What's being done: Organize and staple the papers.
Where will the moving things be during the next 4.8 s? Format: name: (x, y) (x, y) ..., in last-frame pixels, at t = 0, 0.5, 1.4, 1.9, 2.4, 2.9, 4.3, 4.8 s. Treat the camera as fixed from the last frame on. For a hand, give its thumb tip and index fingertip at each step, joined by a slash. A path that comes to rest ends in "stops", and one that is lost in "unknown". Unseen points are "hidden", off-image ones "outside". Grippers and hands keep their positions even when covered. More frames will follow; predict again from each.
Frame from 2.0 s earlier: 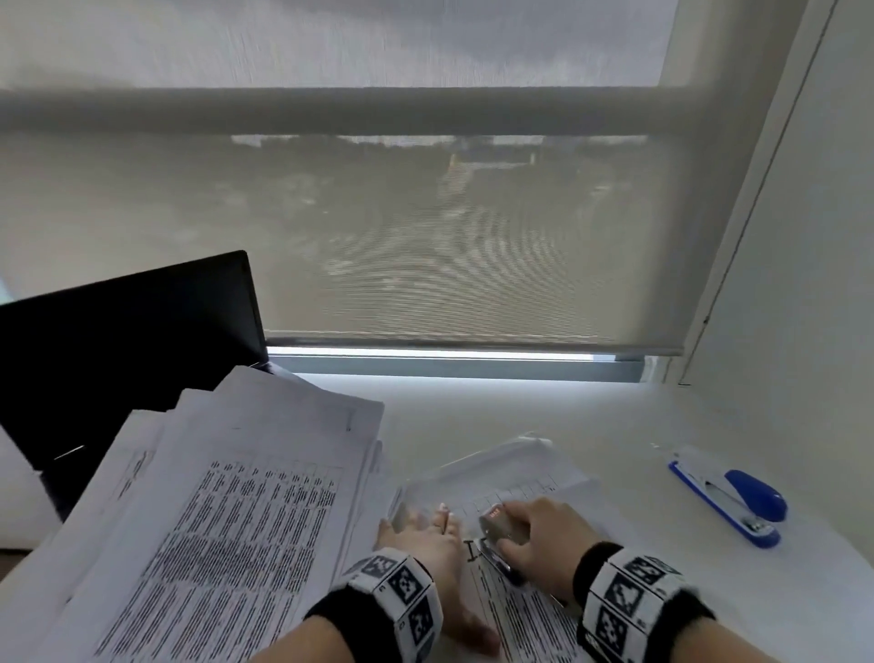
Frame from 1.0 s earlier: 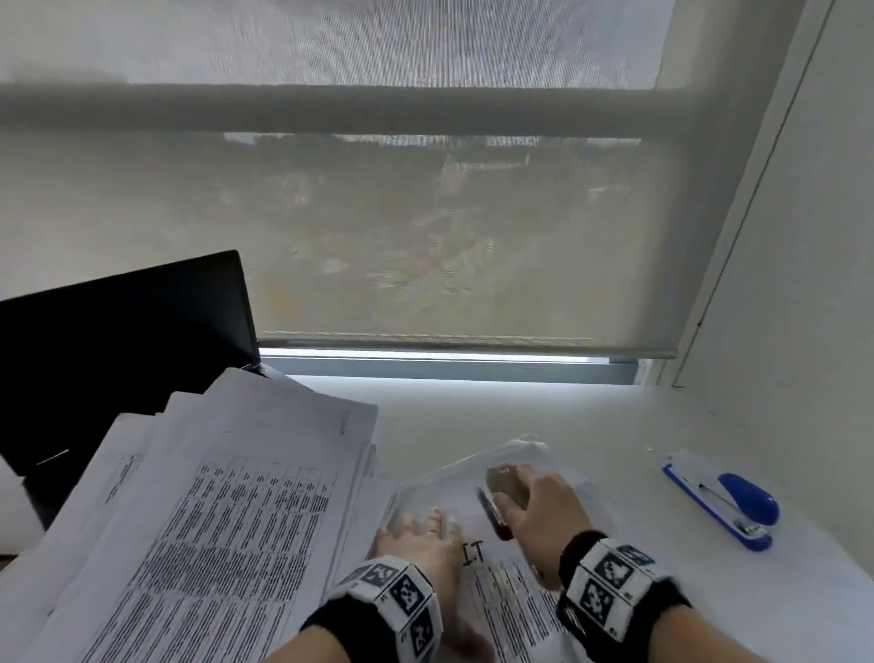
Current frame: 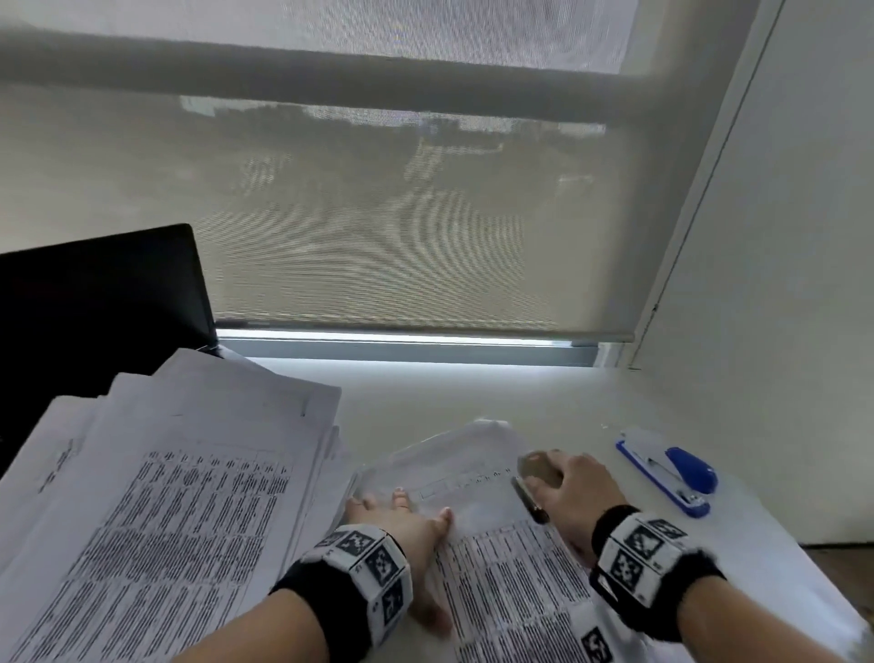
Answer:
grey metal stapler: (537, 485) (524, 485) outside outside outside (748, 598) hidden hidden
blue and white stapler: (668, 473) (668, 473) (668, 473) (668, 473) (668, 473) (668, 473) (641, 518) (737, 420)
printed sheets marked IT: (503, 581) (497, 585) outside outside outside (534, 658) (497, 573) (547, 465)
left hand: (447, 617)/(446, 497) (452, 625)/(451, 502) outside/(505, 563) outside/(514, 602) outside/(511, 602) (487, 584)/(474, 494) (449, 461)/(436, 441) (431, 302)/(394, 276)
right hand: (525, 474)/(536, 460) (514, 475)/(511, 481) outside outside outside (735, 589)/(751, 597) (624, 529)/(603, 509) (706, 436)/(658, 391)

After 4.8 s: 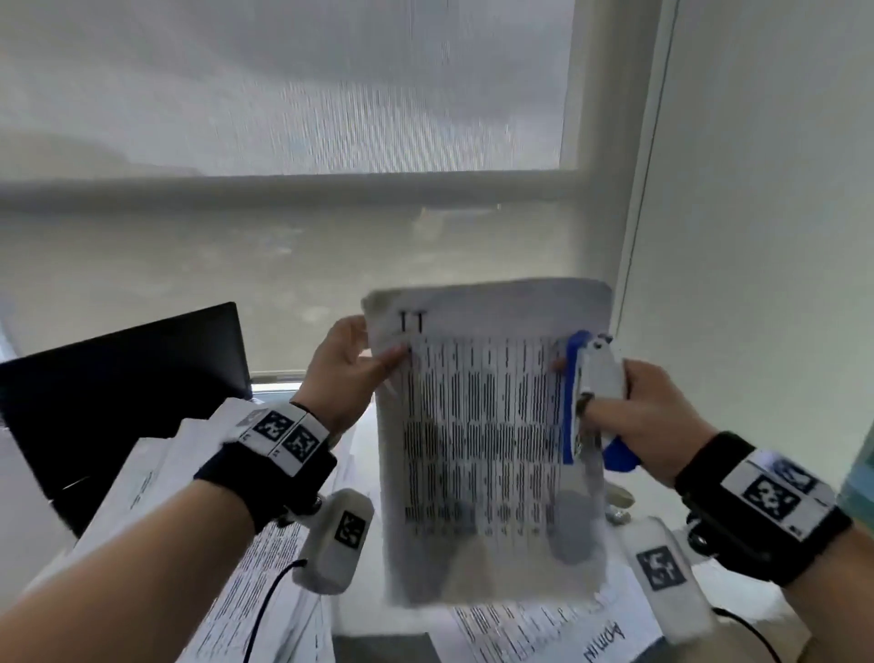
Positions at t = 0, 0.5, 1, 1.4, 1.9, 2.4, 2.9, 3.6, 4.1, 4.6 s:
grey metal stapler: hidden hidden hidden hidden (566, 468) (566, 468) (553, 447) (446, 480) (421, 452) (456, 479)
blue and white stapler: (591, 399) (582, 434) (618, 242) (540, 242) (554, 358) (672, 518) (652, 506) (628, 491) stops
printed sheets marked IT: (485, 440) (496, 433) (510, 446) (533, 466) (360, 505) (234, 537) stops
printed sheets marked Admin: (539, 632) (539, 632) (539, 632) (539, 632) (539, 632) (539, 632) (482, 447) (431, 473) (413, 480) (412, 474)
left hand: (408, 343)/(385, 329) (433, 400)/(432, 388) (432, 396)/(451, 382) (460, 394)/(472, 380) (305, 430)/(304, 434) (413, 524)/(409, 488) (450, 607)/(462, 539) (470, 607)/(433, 505) (444, 580)/(428, 508) (464, 612)/(455, 512)
right hand: (575, 411)/(559, 391) (562, 447)/(569, 434) (584, 227)/(614, 219) (503, 216)/(522, 224) (534, 320)/(541, 340) (647, 481)/(650, 490) (559, 478)/(575, 461) (466, 514)/(469, 514) (437, 478)/(454, 455) (486, 512)/(479, 495)

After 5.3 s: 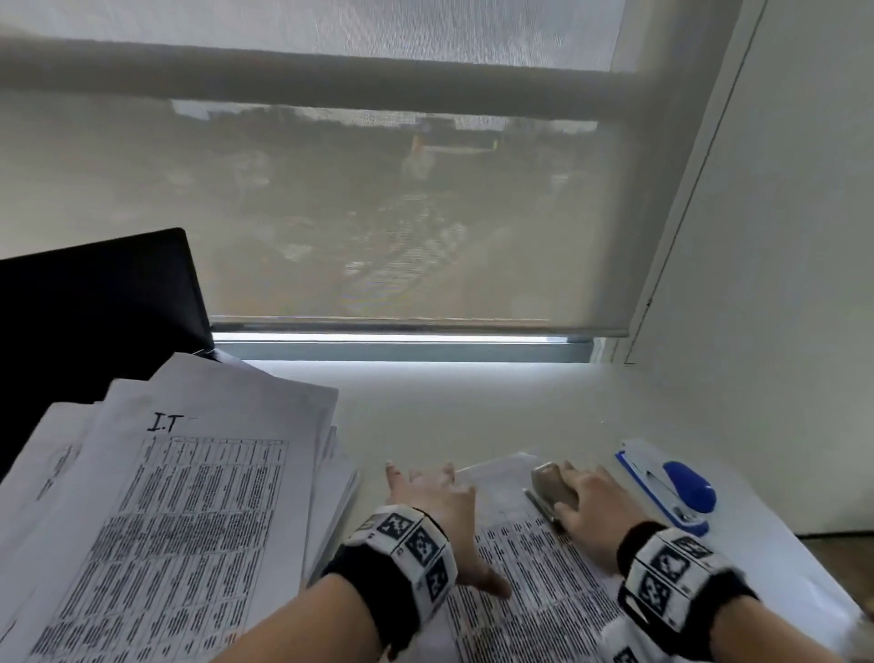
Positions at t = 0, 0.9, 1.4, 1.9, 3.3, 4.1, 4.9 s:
grey metal stapler: (552, 493) (719, 552) outside outside (612, 481) stops
blue and white stapler: (666, 485) (666, 485) (666, 485) (666, 485) (730, 456) (818, 380) (837, 275)
printed sheets marked Admin: (526, 595) (569, 651) outside outside (551, 595) (590, 391) (540, 474)
left hand: (515, 598)/(465, 510) (509, 627)/(493, 504) outside/(545, 565) outside/(548, 565) (482, 548)/(448, 463) (430, 262)/(416, 269) (424, 368)/(428, 348)
right hand: (552, 496)/(557, 457) (688, 543)/(684, 521) outside outside (686, 472)/(704, 471) (700, 416)/(670, 352) (704, 246)/(738, 241)

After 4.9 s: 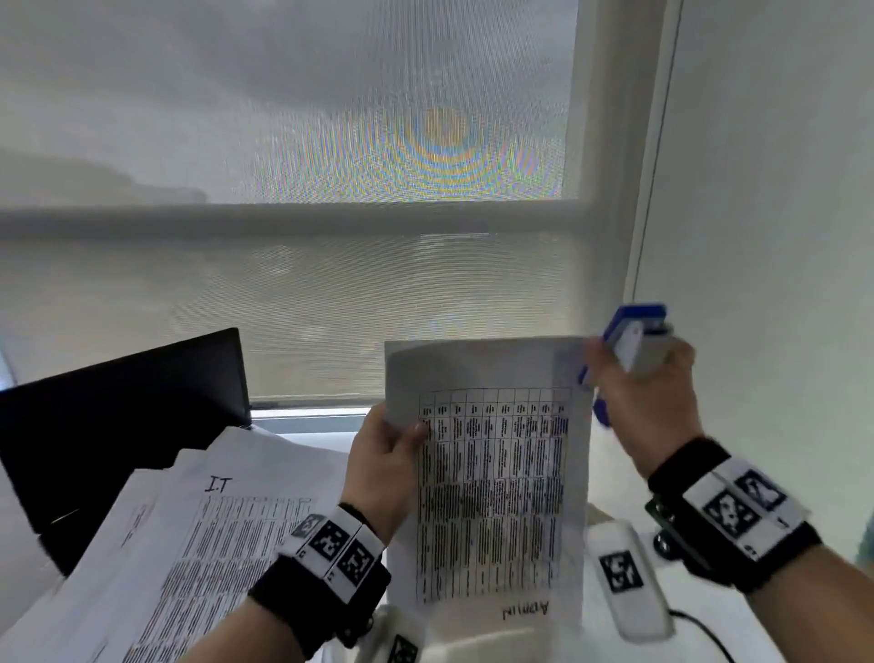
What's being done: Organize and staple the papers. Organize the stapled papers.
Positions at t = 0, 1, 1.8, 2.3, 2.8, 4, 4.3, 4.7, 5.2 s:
blue and white stapler: (628, 355) (512, 315) (605, 501) (610, 517) (615, 533) stops
printed sheets marked Admin: (489, 485) (467, 557) (416, 570) (401, 564) (267, 570) (267, 593) (274, 576) (403, 396) (475, 473)
thick stack of printed papers: (164, 561) (164, 561) (164, 561) (164, 561) (164, 561) (231, 574) (262, 539) (403, 352) (462, 425)
left hand: (420, 424)/(422, 410) (403, 470)/(394, 472) (373, 495)/(366, 497) (355, 486)/(347, 493) (209, 499)/(177, 516) (166, 604)/(154, 575) (151, 565)/(154, 545) (343, 408)/(323, 383) (404, 415)/(371, 379)
right hand: (584, 337)/(606, 333) (493, 277)/(501, 306) (597, 499)/(615, 508) (536, 476)/(543, 461) (354, 541)/(346, 537) (305, 564)/(372, 524) (321, 527)/(337, 523) (453, 362)/(474, 377) (534, 394)/(541, 369)

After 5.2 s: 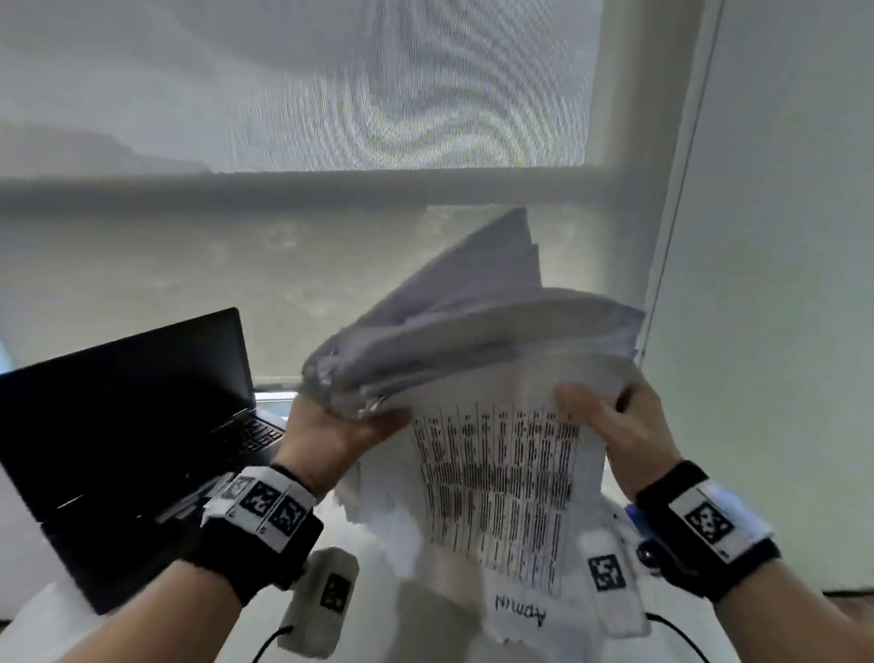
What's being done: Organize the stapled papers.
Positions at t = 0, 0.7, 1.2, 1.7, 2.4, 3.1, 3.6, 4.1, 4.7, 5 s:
printed sheets marked Admin: (494, 476) (450, 431) (435, 446) (411, 344) (414, 480) (408, 467) (404, 472) (385, 478) (413, 357) (433, 448)
thick stack of printed papers: (478, 417) (433, 358) (429, 400) (386, 346) (400, 459) (399, 448) (394, 452) (378, 459) (406, 334) (432, 406)
left hand: (415, 410)/(378, 369) (408, 346)/(404, 351) (366, 360)/(353, 353) (274, 373)/(288, 360) (301, 534)/(299, 482) (295, 464)/(280, 400) (296, 467)/(286, 421) (284, 481)/(279, 445) (355, 330)/(320, 294) (392, 388)/(337, 342)
right hand: (563, 390)/(569, 359) (501, 340)/(504, 288) (492, 411)/(537, 370) (514, 402)/(519, 385) (507, 491)/(521, 459) (495, 443)/(516, 378) (417, 433)/(408, 341) (355, 446)/(360, 418) (450, 322)/(470, 317) (467, 373)/(514, 303)

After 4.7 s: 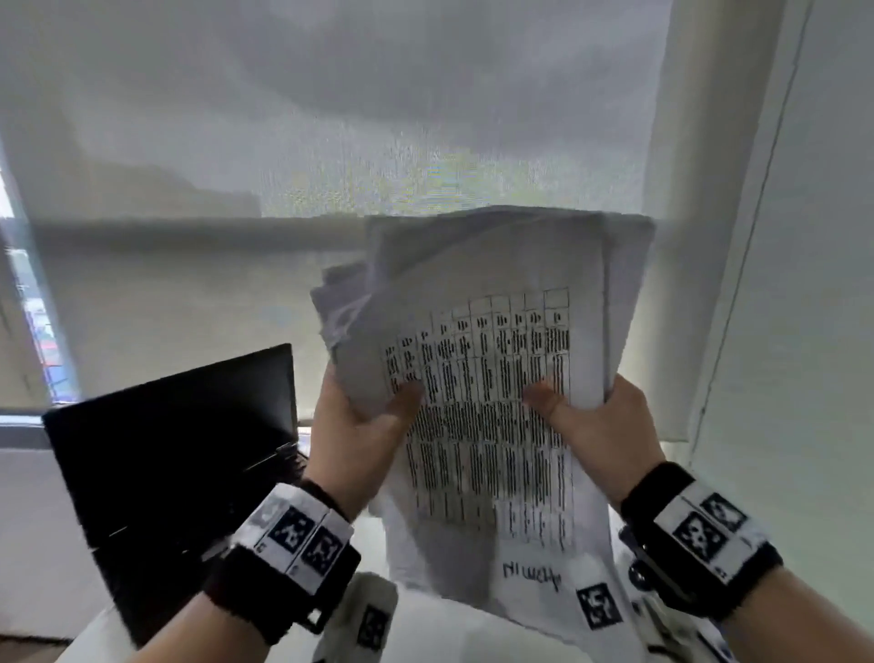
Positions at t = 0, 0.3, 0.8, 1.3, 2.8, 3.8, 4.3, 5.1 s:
printed sheets marked Admin: (485, 417) (504, 517) (503, 522) (504, 520) (488, 534) (500, 549) stops
thick stack of printed papers: (485, 396) (507, 475) (503, 480) (502, 483) (488, 515) (511, 530) (510, 525) (503, 530)
left hand: (427, 387)/(392, 346) (460, 447)/(408, 397) (462, 376)/(449, 342) (387, 384)/(367, 364) (456, 492)/(456, 459) (407, 573)/(381, 491) (419, 525)/(379, 459) (397, 498)/(391, 460)
right hand: (525, 384)/(544, 378) (540, 437)/(591, 367) (533, 385)/(550, 330) (550, 390)/(561, 378) (511, 445)/(470, 388) (604, 574)/(606, 535) (605, 537)/(687, 468) (611, 518)/(635, 446)

